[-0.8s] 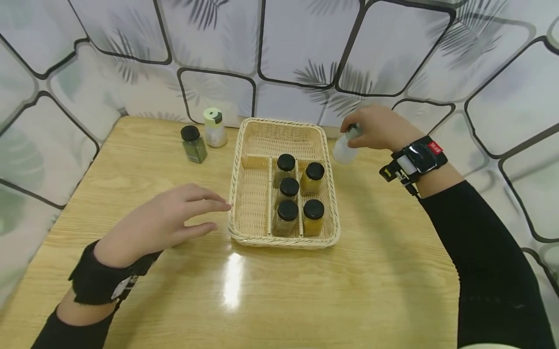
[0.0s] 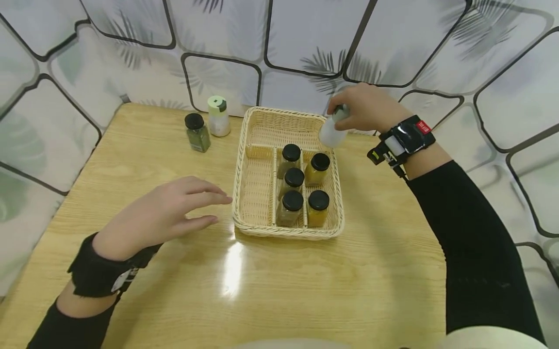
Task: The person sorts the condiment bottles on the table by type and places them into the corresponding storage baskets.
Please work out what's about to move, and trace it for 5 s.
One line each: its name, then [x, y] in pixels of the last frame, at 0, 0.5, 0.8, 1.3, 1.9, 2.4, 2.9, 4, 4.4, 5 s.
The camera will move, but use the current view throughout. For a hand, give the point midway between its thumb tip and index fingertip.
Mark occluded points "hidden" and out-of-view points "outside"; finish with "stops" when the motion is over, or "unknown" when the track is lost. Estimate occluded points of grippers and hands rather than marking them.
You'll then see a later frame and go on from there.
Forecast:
white shaker with blue cap: [335, 128] [324, 125] [321, 127] [320, 130] [315, 132] [314, 132] [311, 134] [312, 135] [312, 135] [317, 134]
left hand: [225, 211] [220, 213] [217, 215] [217, 212] [212, 215] [207, 215] [205, 215] [208, 214] [213, 194] [224, 143]
right hand: [332, 122] [321, 121] [318, 122] [316, 123] [311, 125] [309, 125] [306, 129] [307, 132] [307, 134] [328, 132]

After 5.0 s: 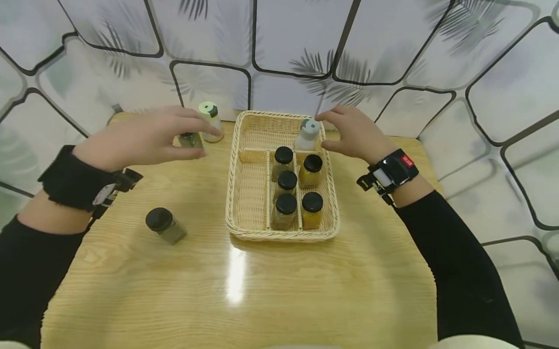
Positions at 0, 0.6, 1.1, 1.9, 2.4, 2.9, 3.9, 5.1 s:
left hand: [213, 148] [220, 114] [226, 112] [227, 117] [226, 120] [228, 121] [220, 123] [220, 124]
right hand: [319, 133] [353, 165] [366, 184] [375, 209] [377, 211] [378, 211] [378, 211] [376, 216]

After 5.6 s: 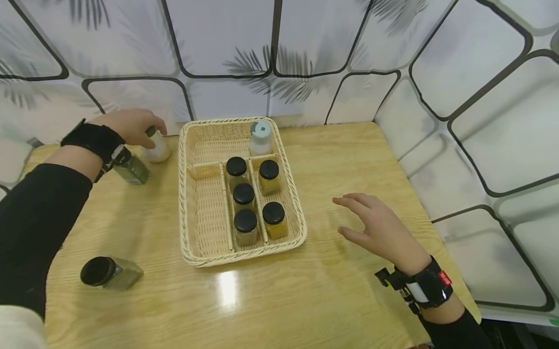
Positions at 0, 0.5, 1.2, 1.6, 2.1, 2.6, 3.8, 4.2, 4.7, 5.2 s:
white shaker with green cap: [155, 143] [155, 142] [154, 143] [153, 144] [155, 146] [151, 144] [147, 138] [146, 138] [148, 136] [162, 131]
left hand: [162, 141] [160, 139] [157, 140] [155, 140] [158, 143] [154, 140] [152, 132] [149, 131] [151, 129] [168, 124]
right hand: [336, 215] [335, 216] [334, 220] [336, 220] [338, 223] [339, 224] [340, 229] stops

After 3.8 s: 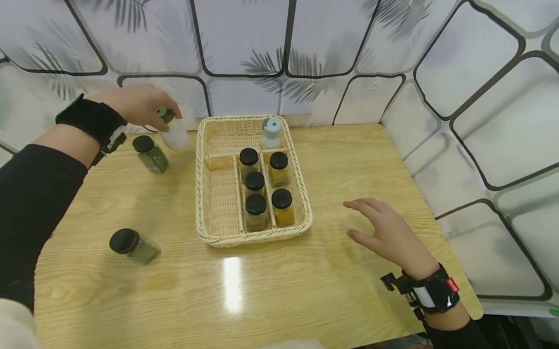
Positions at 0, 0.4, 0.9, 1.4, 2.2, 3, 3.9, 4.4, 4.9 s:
white shaker with green cap: [171, 129] [170, 129] [173, 128] [185, 123] [211, 123] [223, 134] [226, 137] [230, 136] [231, 136]
left hand: [175, 124] [173, 123] [175, 121] [190, 117] [215, 117] [228, 130] [232, 133] [237, 133] [240, 135]

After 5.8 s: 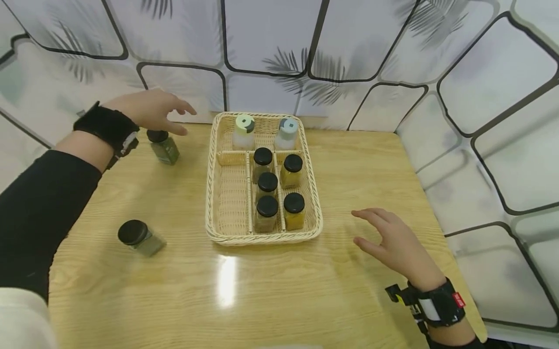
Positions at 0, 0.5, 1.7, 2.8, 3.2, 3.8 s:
left hand: [193, 125] [179, 131] [173, 143] [168, 145] [167, 143] [174, 143]
right hand: [352, 226] [350, 227] [347, 229] [345, 221] [343, 222] [339, 221]

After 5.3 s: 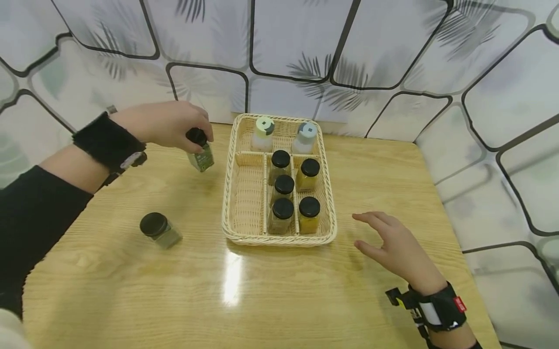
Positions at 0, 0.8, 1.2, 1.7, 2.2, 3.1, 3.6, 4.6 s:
black-lidded jar of green herbs: [200, 149] [222, 151] [231, 152] [243, 156] [249, 163] [252, 167] stops
left hand: [205, 149] [226, 150] [237, 150] [249, 155] [255, 162] [256, 168] stops

